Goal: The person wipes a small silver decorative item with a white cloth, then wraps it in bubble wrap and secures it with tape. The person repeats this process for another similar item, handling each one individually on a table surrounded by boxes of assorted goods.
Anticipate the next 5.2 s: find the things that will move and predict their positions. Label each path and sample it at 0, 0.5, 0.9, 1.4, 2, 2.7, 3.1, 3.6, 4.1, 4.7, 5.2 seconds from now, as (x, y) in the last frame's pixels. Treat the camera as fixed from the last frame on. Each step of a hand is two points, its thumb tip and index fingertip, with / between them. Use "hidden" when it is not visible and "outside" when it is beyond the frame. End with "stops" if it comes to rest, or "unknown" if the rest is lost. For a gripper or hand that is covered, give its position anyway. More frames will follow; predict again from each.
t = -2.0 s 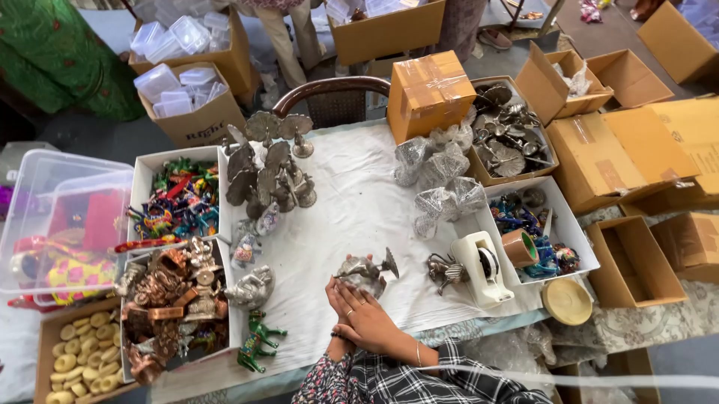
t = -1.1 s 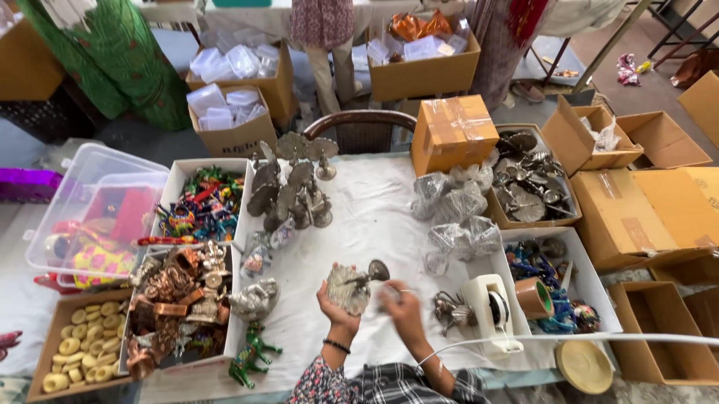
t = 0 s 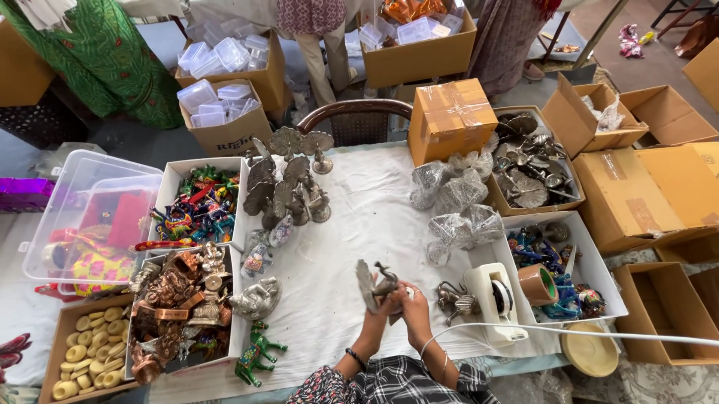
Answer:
silver peacock figurine: (377, 287) (358, 289) (380, 296) (372, 306) (371, 280) (400, 280) (393, 278) (398, 302) (378, 276) (357, 249) (383, 266)
small white cloth: (407, 292) (359, 297) (381, 267) (376, 294) (412, 274) (417, 279) (410, 271) (412, 261) (380, 319) (379, 277) (379, 244)
left hand: (392, 293)/(376, 275) (363, 284)/(377, 269) (365, 288)/(388, 281) (369, 298)/(390, 295) (396, 302)/(400, 299) (415, 320)/(422, 319) (406, 321)/(412, 321) (399, 343)/(406, 348) (365, 310)/(370, 305) (357, 255)/(356, 257) (361, 250)/(357, 254)
right hand: (404, 285)/(398, 281) (373, 307)/(365, 282) (394, 275)/(387, 260) (383, 302)/(384, 294) (414, 276)/(410, 271) (448, 249)/(419, 256) (410, 266)/(419, 235) (399, 268)/(405, 261) (376, 332)/(367, 302) (366, 256)/(361, 229) (383, 228)/(386, 203)

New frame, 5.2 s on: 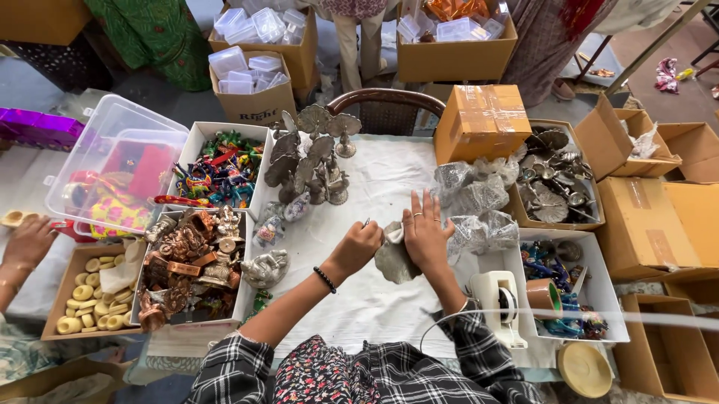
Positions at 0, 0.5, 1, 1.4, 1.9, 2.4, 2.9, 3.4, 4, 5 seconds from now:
silver peacock figurine: (393, 256) (369, 229) (373, 217) (365, 223) (384, 260) (384, 255) (402, 251) (387, 255) (357, 261) (374, 281)
small white cloth: (394, 233) (411, 223) (433, 212) (431, 224) (398, 248) (401, 249) (426, 252) (414, 245) (357, 256) (373, 265)
left hand: (374, 236)/(369, 240) (375, 245)/(360, 256) (398, 236)/(395, 238) (379, 249)/(377, 252) (401, 290)/(399, 293) (399, 281)/(401, 288) (406, 272)/(401, 272) (399, 282)/(396, 280) (379, 275)/(383, 281) (370, 301)/(361, 304)
right hand: (401, 218)/(408, 193) (428, 214)/(413, 209) (426, 228)/(429, 210) (432, 234)/(433, 212) (390, 269)/(396, 236) (395, 270)/(398, 236) (409, 249)/(417, 243) (392, 241)/(402, 241) (360, 278)/(360, 261) (366, 271)/(355, 263)

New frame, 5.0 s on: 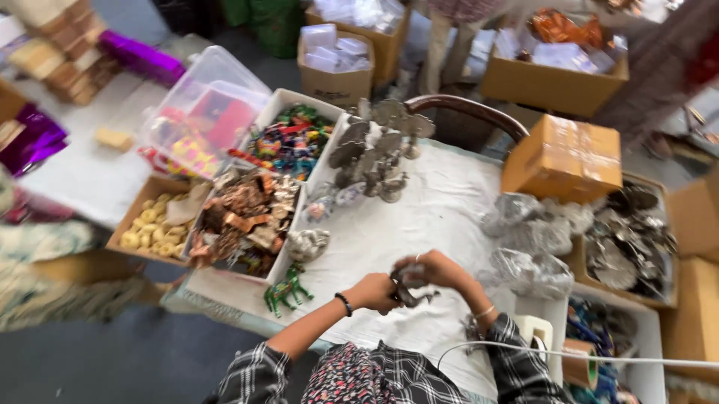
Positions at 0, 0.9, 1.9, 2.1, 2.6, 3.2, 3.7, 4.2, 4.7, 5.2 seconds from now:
silver peacock figurine: (409, 287) (428, 303) (410, 263) (398, 259) (404, 262) (401, 271) (393, 277) (390, 272) (388, 308) (410, 282)
small white cloth: (413, 273) (443, 287) (431, 237) (410, 233) (430, 245) (434, 257) (428, 268) (471, 250) (384, 282) (403, 304)
left hand: (400, 306)/(390, 306) (416, 328)/(414, 329) (413, 272)/(411, 279) (409, 262)/(411, 270) (413, 268)/(416, 277) (408, 275)/(411, 287) (402, 280)/(403, 290) (392, 280)/(389, 291) (394, 296)/(404, 301) (395, 272)/(390, 270)
right hand: (405, 276)/(396, 265) (436, 253)/(421, 262) (446, 228)/(438, 224) (432, 248)/(434, 227) (422, 271)/(432, 235) (449, 255)/(444, 248) (446, 258)/(441, 250) (479, 265)/(480, 247) (377, 266)/(369, 255) (426, 266)/(398, 252)

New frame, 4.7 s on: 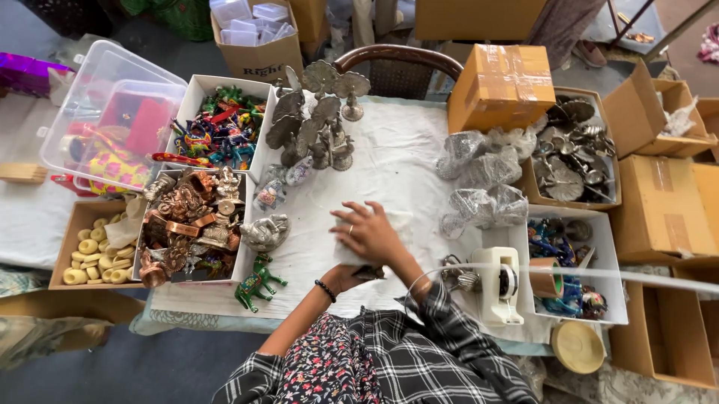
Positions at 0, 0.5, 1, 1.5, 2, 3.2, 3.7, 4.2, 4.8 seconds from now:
silver peacock figurine: (366, 269) (381, 240) (347, 214) (390, 254) (393, 228) (376, 217) (415, 249) (447, 299) (408, 229)
small white cloth: (351, 245) (378, 262) (389, 235) (374, 250) hidden (412, 230) (383, 233) (390, 241) (392, 261)
left hand: (370, 256)/(381, 259) (364, 233)/(360, 232) (348, 213)/(353, 214) (388, 247)/(379, 241) (374, 240)/(378, 228) (373, 217)/(387, 227) (416, 254)/(428, 250) (441, 298)/(445, 292) (398, 230)/(383, 228)
right hand: (340, 231)/(331, 222) (393, 221)/(363, 214) (402, 215)/(371, 207) (378, 242)/(379, 219) (345, 242)/(340, 223) (422, 214)/(417, 197) (411, 215)/(390, 193) (422, 218)/(394, 197) (391, 217)/(376, 200)

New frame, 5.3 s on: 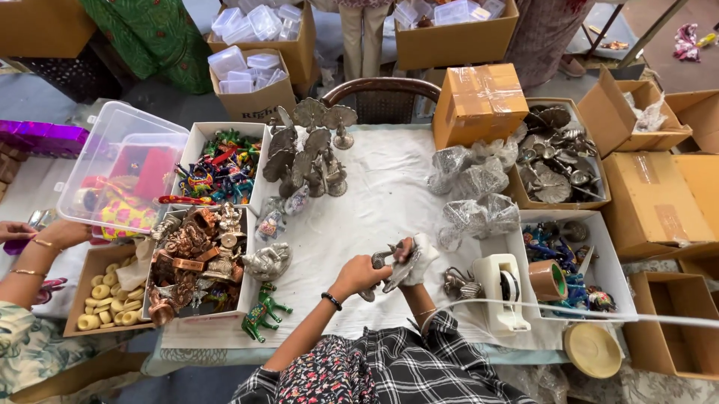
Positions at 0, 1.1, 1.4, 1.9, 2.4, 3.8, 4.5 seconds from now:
silver peacock figurine: (390, 267) (379, 254) (384, 266) (377, 254) (399, 253) (363, 257) (359, 260)
small white cloth: (420, 259) (380, 246) (389, 241) (378, 226) (418, 235) (382, 251) (378, 264)
left hand: (389, 269)/(378, 281) (372, 274)/(371, 261) (369, 277)/(370, 269) (381, 258)/(390, 257) (399, 277)/(404, 274) (367, 276)/(367, 274) (363, 290)/(360, 283)
right hand: (422, 240)/(409, 252) (369, 248)/(390, 232) (404, 222)/(409, 243) (388, 241)/(384, 232) (415, 211)/(400, 221) (393, 252)/(392, 249) (369, 274)/(364, 263)

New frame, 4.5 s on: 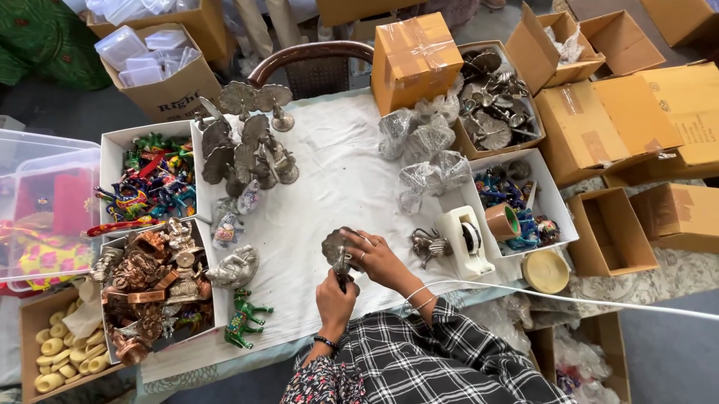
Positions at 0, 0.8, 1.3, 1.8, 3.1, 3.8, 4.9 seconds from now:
silver peacock figurine: (338, 251) (342, 266) (323, 251) (316, 226) (353, 273) (340, 238) (352, 236)
small white cloth: (358, 249) (356, 261) (344, 259) (334, 234) hidden (284, 250) (284, 250)
left hand: (349, 280)/(344, 274) (333, 287)/(329, 276) (325, 269)/(326, 271) (322, 250)/(317, 251) (336, 294)/(335, 289) (360, 260)/(344, 260) (357, 260)/(353, 256)
right hand: (351, 263)/(343, 253) (327, 237)/(341, 235) (335, 248)/(320, 253) (332, 236)/(340, 220) (365, 214)/(367, 225) (399, 269)/(389, 269) (486, 344)/(487, 337)

